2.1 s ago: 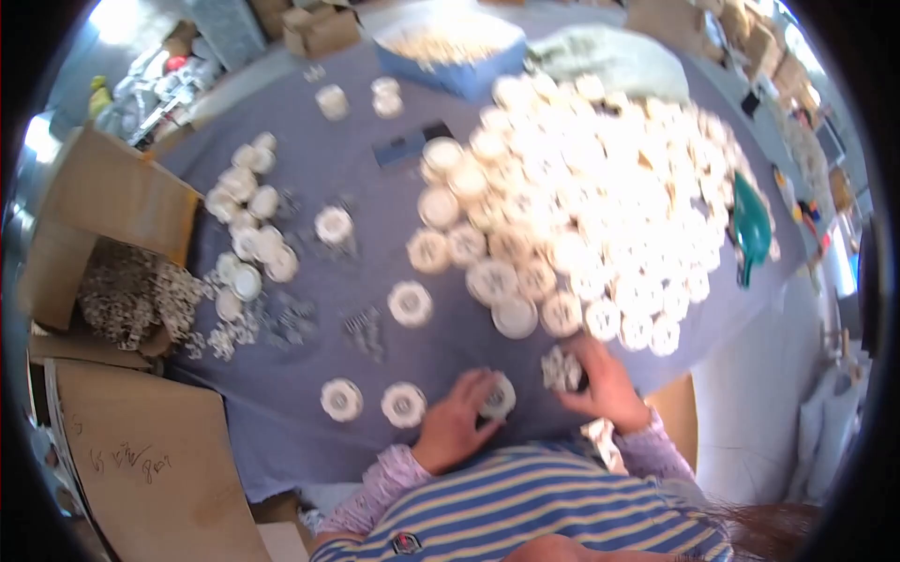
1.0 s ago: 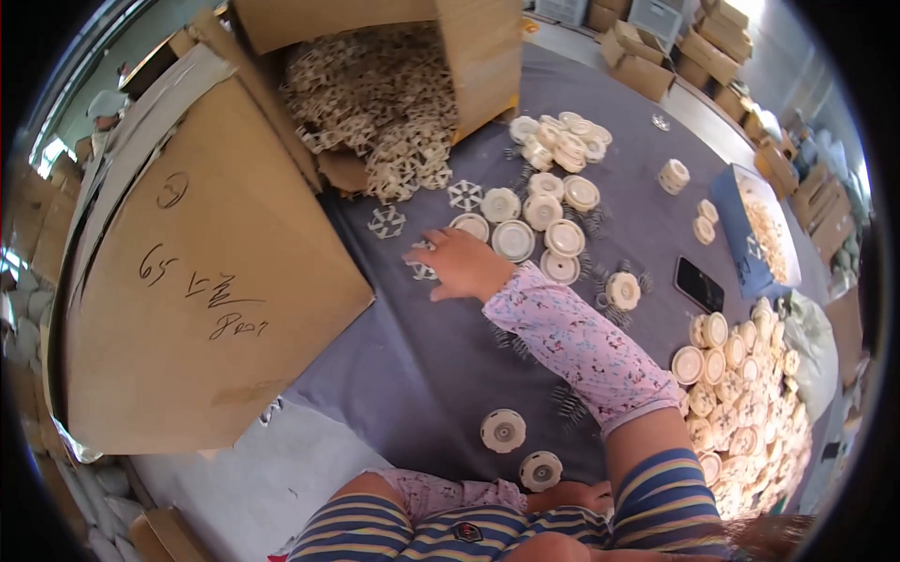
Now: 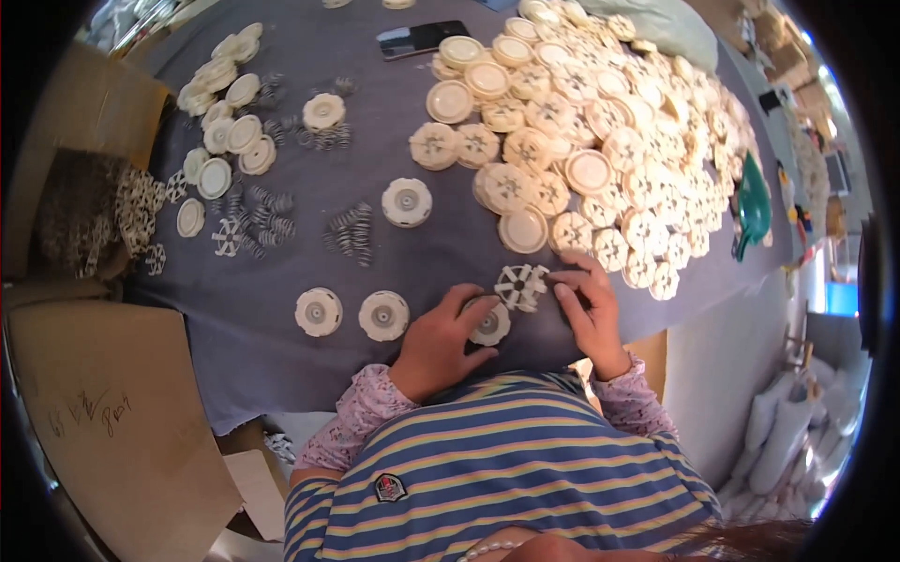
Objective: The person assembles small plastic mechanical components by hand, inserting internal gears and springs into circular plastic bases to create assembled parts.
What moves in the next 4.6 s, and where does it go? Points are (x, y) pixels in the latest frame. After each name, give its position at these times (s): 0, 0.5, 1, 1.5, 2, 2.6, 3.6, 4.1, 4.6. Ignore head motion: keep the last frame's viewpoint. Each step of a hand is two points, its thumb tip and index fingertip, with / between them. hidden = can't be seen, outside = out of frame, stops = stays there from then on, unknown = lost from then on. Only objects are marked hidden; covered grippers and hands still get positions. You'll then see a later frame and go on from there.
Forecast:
tangled bunch of spoked plastic inserts: (522, 287) (522, 272) (519, 280) (529, 283) (507, 282) (488, 284) (242, 291) (190, 256) (205, 266)
left hand: (491, 353)/(495, 301) (503, 290)/(498, 253) (504, 286)/(502, 274) (505, 297)/(498, 274) (512, 306)/(500, 291) (485, 296)/(471, 289) (229, 274)/(223, 264) (197, 251)/(188, 251) (184, 266)/(195, 253)
right hand: (562, 288)/(554, 277) (530, 292)/(540, 253) (547, 282)/(544, 252) (568, 284)/(570, 264) (532, 285)/(539, 253) (524, 274)/(527, 250) outside (214, 147)/(209, 141) (194, 186)/(167, 165)

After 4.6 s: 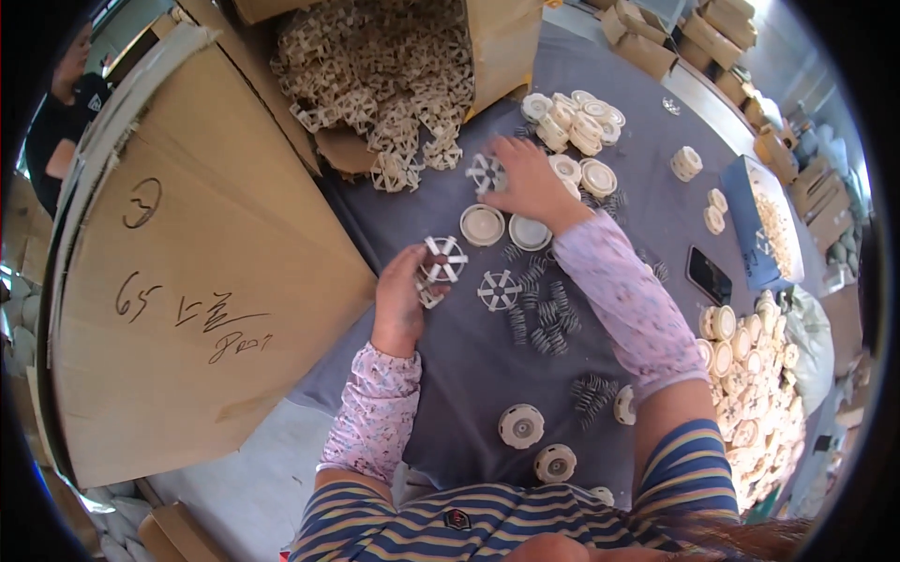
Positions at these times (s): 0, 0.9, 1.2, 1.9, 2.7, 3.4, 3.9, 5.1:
round scalloped plastic base: (600, 497) (600, 497) (600, 497) hidden hidden (622, 519) (629, 522) (652, 519)
round scalloped plastic base: (555, 464) (555, 464) (555, 464) (555, 464) (555, 464) (555, 464) (555, 464) (561, 482)
tangled bunch of spoked plastic inserts: (437, 270) (581, 427) (581, 427) (581, 427) (581, 427) (581, 427) (581, 427) (590, 451)
white spoked plastic insert: (485, 173) (620, 388) (748, 276) hidden hidden hidden hidden hidden
white spoked plastic insert: hidden hidden hidden hidden (625, 506) (623, 506) (597, 503) hidden
left hand: (421, 248)/(438, 247) (591, 377)/(594, 365) (594, 369)/(598, 354) (549, 357)/(554, 355) (617, 447)/(638, 449) (578, 512)/(615, 479) (584, 512)/(597, 481) (541, 491)/(557, 455)
right hand: (490, 193)/(489, 148) (605, 437)/(622, 383) (734, 286)/(735, 281) (766, 233)/(767, 222) (588, 513)/(609, 487) (609, 526)/(643, 499) (587, 526)/(615, 498) (594, 453)/(604, 444)

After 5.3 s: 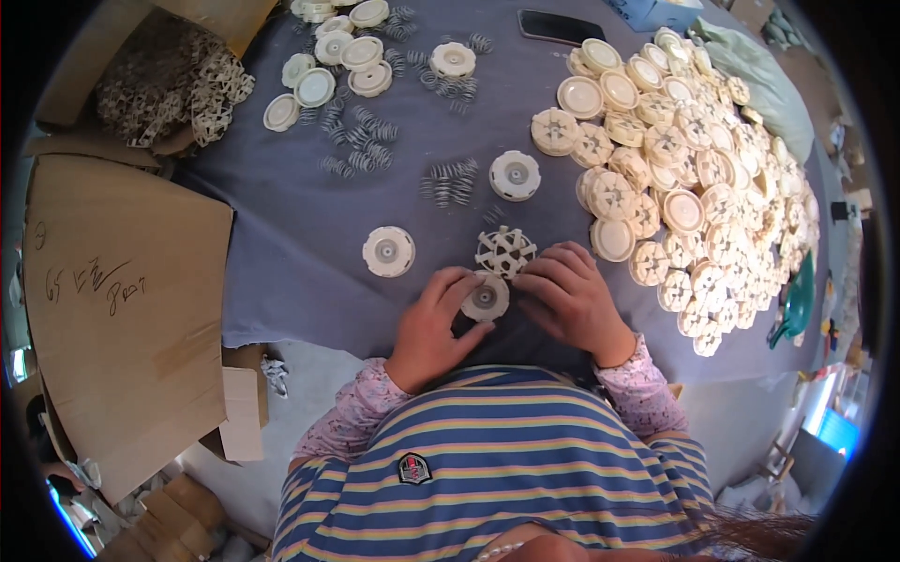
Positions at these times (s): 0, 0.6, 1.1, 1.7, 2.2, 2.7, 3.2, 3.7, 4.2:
round scalloped plastic base: (553, 282) (553, 282) (553, 282) (553, 282) (553, 282) (553, 282) (553, 282) (553, 282) (615, 298)
round scalloped plastic base: (485, 296) (486, 309) (487, 308) (531, 328) (531, 328) (531, 328) (531, 328) (531, 328) hidden
round scalloped plastic base: (388, 251) (388, 251) (388, 251) (388, 251) (468, 287) (467, 286) (467, 287) (473, 287) (542, 323)
white spoked plastic insert: hidden (527, 247) (489, 308) (537, 325) (537, 325) (537, 325) hidden hidden hidden
white spoked plastic insert: hidden (494, 250) (494, 250) (494, 250) (521, 248) (515, 249) (488, 288) (473, 286) (540, 322)
left hand: (487, 327)/(480, 278) (486, 341)/(479, 286) (480, 335)/(469, 284) (432, 296)/(399, 245) (481, 316)/(470, 265) (473, 310)/(468, 273) (462, 306)/(453, 265) (461, 301)/(450, 257) (529, 347)/(553, 297)
right hand: (530, 298)/(525, 279) (536, 277)/(539, 219) (502, 343)/(497, 289) (527, 322)/(524, 280) (528, 249)/(532, 224) (525, 278)/(520, 225) (498, 315)/(489, 259) (491, 314)/(477, 259) (579, 315)/(590, 266)

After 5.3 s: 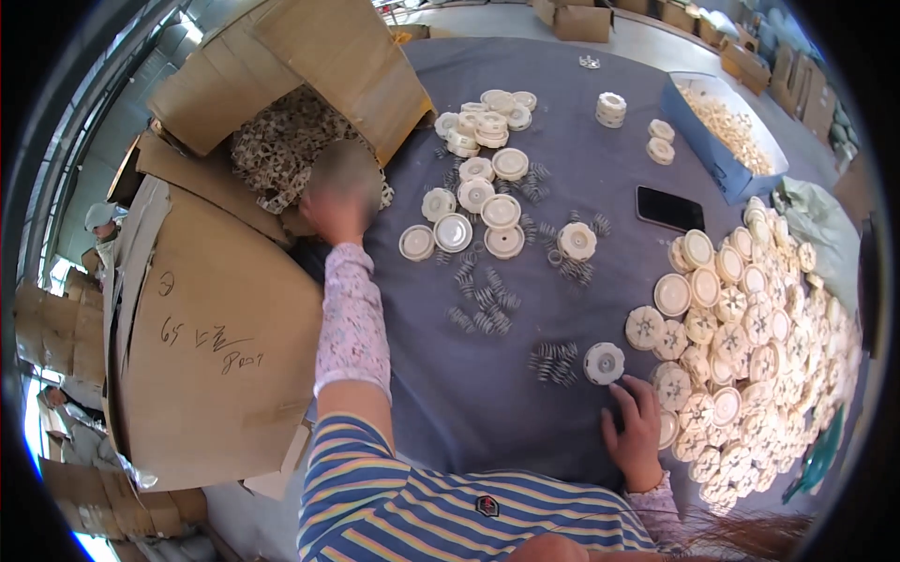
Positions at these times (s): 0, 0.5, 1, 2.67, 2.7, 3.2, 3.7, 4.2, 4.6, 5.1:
round scalloped plastic base: (603, 362) (585, 365) (555, 423) (560, 434) (560, 434) (560, 434) (560, 434) (560, 434) (564, 445) (564, 447)
handful of spoked plastic inserts: hidden (346, 202) (418, 303) (464, 328) stops
white spoked plastic insert: hidden hidden hidden (596, 406) (596, 407) (617, 402) (605, 443) (604, 455) (607, 458) (591, 453)
white spoked plastic insert: hidden hidden hidden (571, 397) (574, 400) (580, 394) (568, 384) (506, 403) (511, 411) (511, 411)
left hand: (359, 184)/(325, 176) (374, 219)/(350, 197) (446, 343)/(430, 302) (555, 440)/(551, 409) (562, 439)/(558, 403) (562, 395)/(571, 368) (549, 384)/(557, 359) (499, 407)/(498, 384) (557, 458)/(564, 428) (551, 458)/(561, 429)
right hand: (607, 415)/(613, 388) (573, 387)/(585, 341) (548, 444)/(556, 395) (612, 398)/(606, 395) (614, 403)/(606, 400) (623, 410)/(634, 403) (601, 482)/(614, 456) (600, 475)/(617, 435) (607, 484)/(618, 444) (590, 477)/(604, 437)

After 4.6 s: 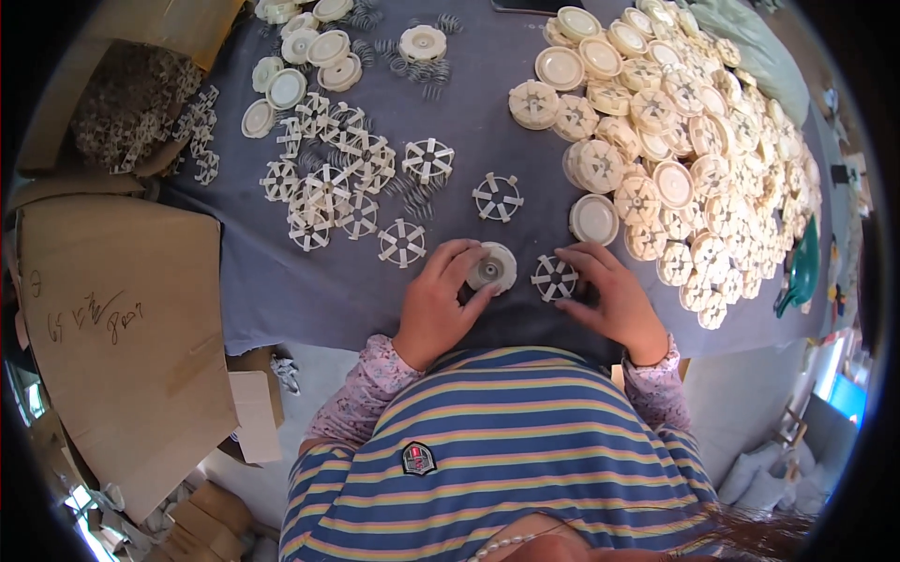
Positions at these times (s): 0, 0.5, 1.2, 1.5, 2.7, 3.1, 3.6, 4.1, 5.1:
round scalloped plastic base: (491, 268) (491, 271) (561, 295) stops
round scalloped plastic base: (422, 44) (422, 44) (422, 44) (422, 44) (473, 286) (479, 276) stops
white spoked plastic insert: (554, 277) (528, 271) (564, 292) stops
white spoked plastic insert: (427, 160) (427, 160) (427, 160) (434, 162) (523, 185) stops
tangled bunch of metal springs: (429, 77) (429, 77) (429, 77) (429, 77) (396, 71) (463, 107) (474, 208) (464, 249) (471, 288)
left hand: (492, 289)/(485, 249) (484, 290)/(481, 252) (435, 259)/(426, 240) (366, 157)/(358, 145) (476, 305)/(481, 254) (453, 231)/(437, 184) (464, 219)/(470, 188) (484, 259)/(477, 235) (480, 296)/(484, 273)
right hand: (565, 308)/(560, 256) (538, 302)/(536, 245) (535, 272)/(546, 237) (429, 183)/(434, 137) (389, 79)/(385, 59) (452, 124)/(443, 98) (487, 218)/(477, 191) (493, 263)/(487, 226) (508, 305)/(516, 283)

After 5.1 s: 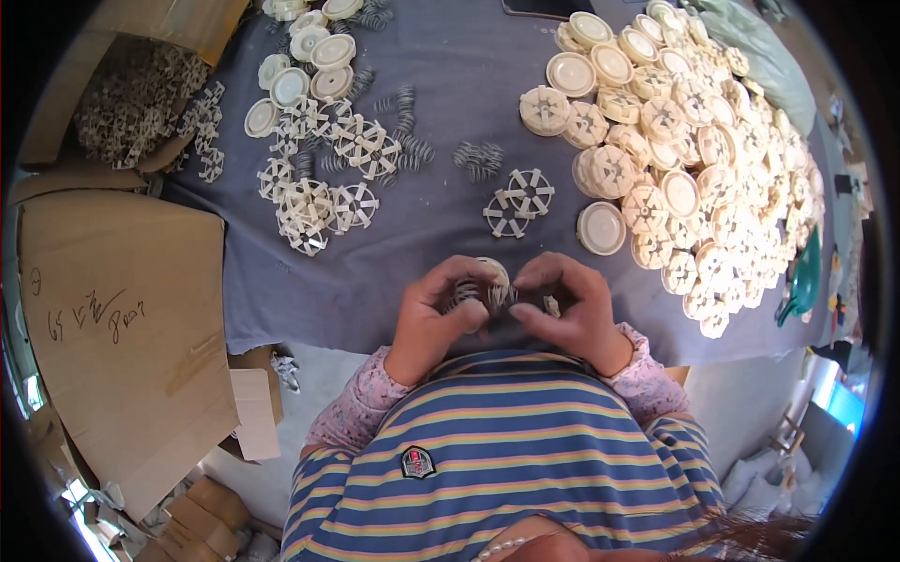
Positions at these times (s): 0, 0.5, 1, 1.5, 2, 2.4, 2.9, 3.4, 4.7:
round scalloped plastic base: (487, 278) (487, 278) (487, 278) (487, 278) (473, 287) (481, 282) (482, 285) (482, 284) (538, 306)
round cream plastic disc: (262, 118) (262, 118) (262, 118) (262, 118) (262, 118) (262, 118) (262, 118) (262, 118) (229, 118)
white spoked plastic insert: (506, 214) (506, 214) (506, 214) (506, 214) (506, 214) (506, 214) (506, 214) (506, 214) (516, 231)
white spoked plastic insert: (529, 192) (529, 192) (529, 192) (529, 192) (529, 192) (552, 198) (561, 221) (479, 286) (538, 306)
tangled bunch of metal springs: (478, 294) (476, 314) (472, 313) (463, 326) (432, 307) (454, 298) (446, 303) (436, 304) hidden
left hand: (487, 301)/(491, 278) (482, 279)/(493, 285) (476, 279)/(483, 281) (469, 288)/(483, 312) (454, 309)/(457, 279) (476, 303)/(476, 267) (475, 304)/(475, 269) (471, 298)/(463, 267) (232, 130)/(221, 118)
right hand: (514, 311)/(522, 289) (516, 319)/(514, 312) (516, 306)/(510, 300) (535, 289)/(542, 288) (505, 230)/(520, 176) (540, 224)/(552, 175) (566, 247)/(569, 196) (503, 309)/(479, 271) (517, 245)/(508, 193)

